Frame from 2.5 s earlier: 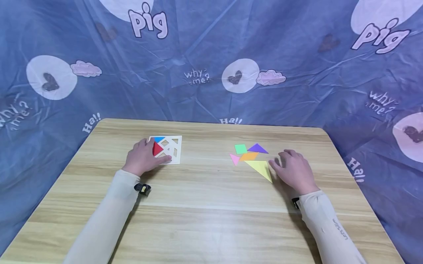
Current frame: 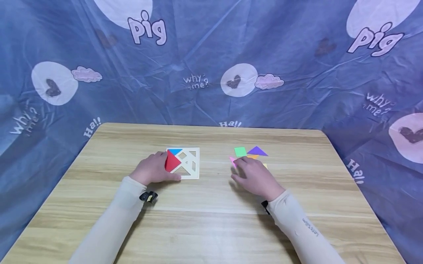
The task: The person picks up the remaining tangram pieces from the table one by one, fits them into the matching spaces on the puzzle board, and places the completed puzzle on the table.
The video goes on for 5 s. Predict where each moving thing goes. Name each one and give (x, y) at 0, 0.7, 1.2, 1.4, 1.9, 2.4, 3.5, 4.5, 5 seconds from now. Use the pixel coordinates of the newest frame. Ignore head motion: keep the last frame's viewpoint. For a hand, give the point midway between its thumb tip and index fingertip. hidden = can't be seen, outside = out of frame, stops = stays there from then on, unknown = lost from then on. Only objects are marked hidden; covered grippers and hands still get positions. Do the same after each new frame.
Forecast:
wooden tangram puzzle board: (182, 163) (188, 166) (197, 169) (200, 171) (198, 171) (202, 172) (212, 175) (214, 176) (215, 177)
large yellow triangle piece: (265, 166) (265, 166) (265, 166) (265, 166) (265, 166) (265, 166) (265, 166) (256, 169) (253, 169)
left hand: (176, 167) (181, 167) (190, 172) (192, 174) (191, 174) (195, 176) (204, 177) unknown
right hand: (237, 170) (235, 178) (228, 184) (228, 183) (223, 192) (226, 194) (230, 190) (267, 176) (267, 175)

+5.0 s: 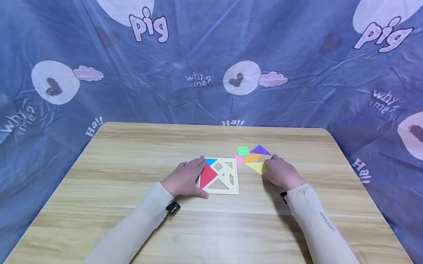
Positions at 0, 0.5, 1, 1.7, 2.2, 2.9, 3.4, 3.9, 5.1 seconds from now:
large yellow triangle piece: (258, 167) (258, 167) (258, 167) (259, 171) (260, 173) (262, 173) (260, 170) (257, 162) (241, 168)
right hand: (271, 173) (270, 173) (270, 172) (268, 175) (269, 174) (271, 169) (269, 166) (265, 160) (247, 162)

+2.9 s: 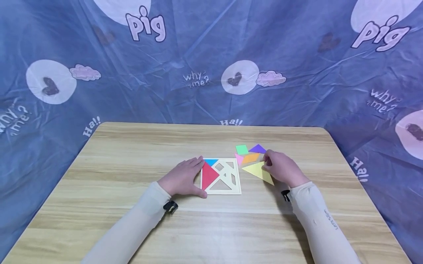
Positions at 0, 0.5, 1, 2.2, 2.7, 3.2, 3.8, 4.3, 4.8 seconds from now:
large yellow triangle piece: (260, 171) (258, 168) (255, 160) (239, 165) (229, 176) (225, 182) (222, 187) (223, 187) (219, 188)
right hand: (269, 167) (267, 164) (264, 158) (245, 160) (236, 171) (231, 177) (226, 179) (227, 180) (227, 186)

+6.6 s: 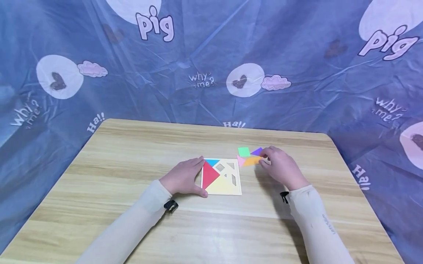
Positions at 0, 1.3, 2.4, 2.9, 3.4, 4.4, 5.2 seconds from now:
orange parallelogram piece: (252, 161) (252, 164) (253, 168) (254, 169) (253, 169) (253, 170) (255, 176)
right hand: (264, 161) (261, 169) (259, 170) (261, 173) stops

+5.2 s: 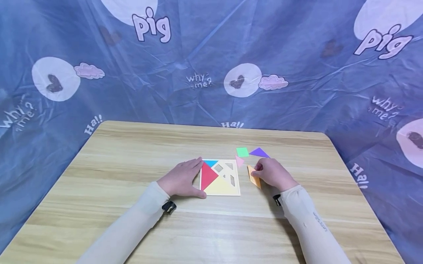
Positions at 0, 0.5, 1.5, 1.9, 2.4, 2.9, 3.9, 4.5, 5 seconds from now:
orange parallelogram piece: (254, 177) (253, 172) (251, 159) (251, 156) (249, 158) (236, 165) (233, 178) stops
right hand: (259, 174) (260, 167) (258, 158) (260, 155) (257, 152) (244, 163) (238, 175) (237, 177) (233, 183)

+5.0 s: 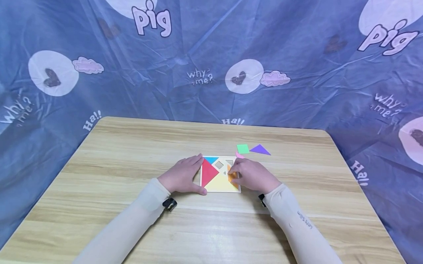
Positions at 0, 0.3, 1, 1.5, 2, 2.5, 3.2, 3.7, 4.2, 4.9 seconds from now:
small pink triangle piece: (239, 155) (239, 155) (239, 155) (241, 159) (241, 161) (242, 161) (245, 163) stops
green square piece: (243, 149) (243, 149) (243, 149) (243, 149) (243, 149) (243, 149) (243, 149) (242, 148) (249, 154) (252, 160)
right hand: (235, 181) (236, 183) (252, 161) (246, 164) (245, 166) (247, 167) (249, 166) (246, 160) (253, 156) (257, 163)

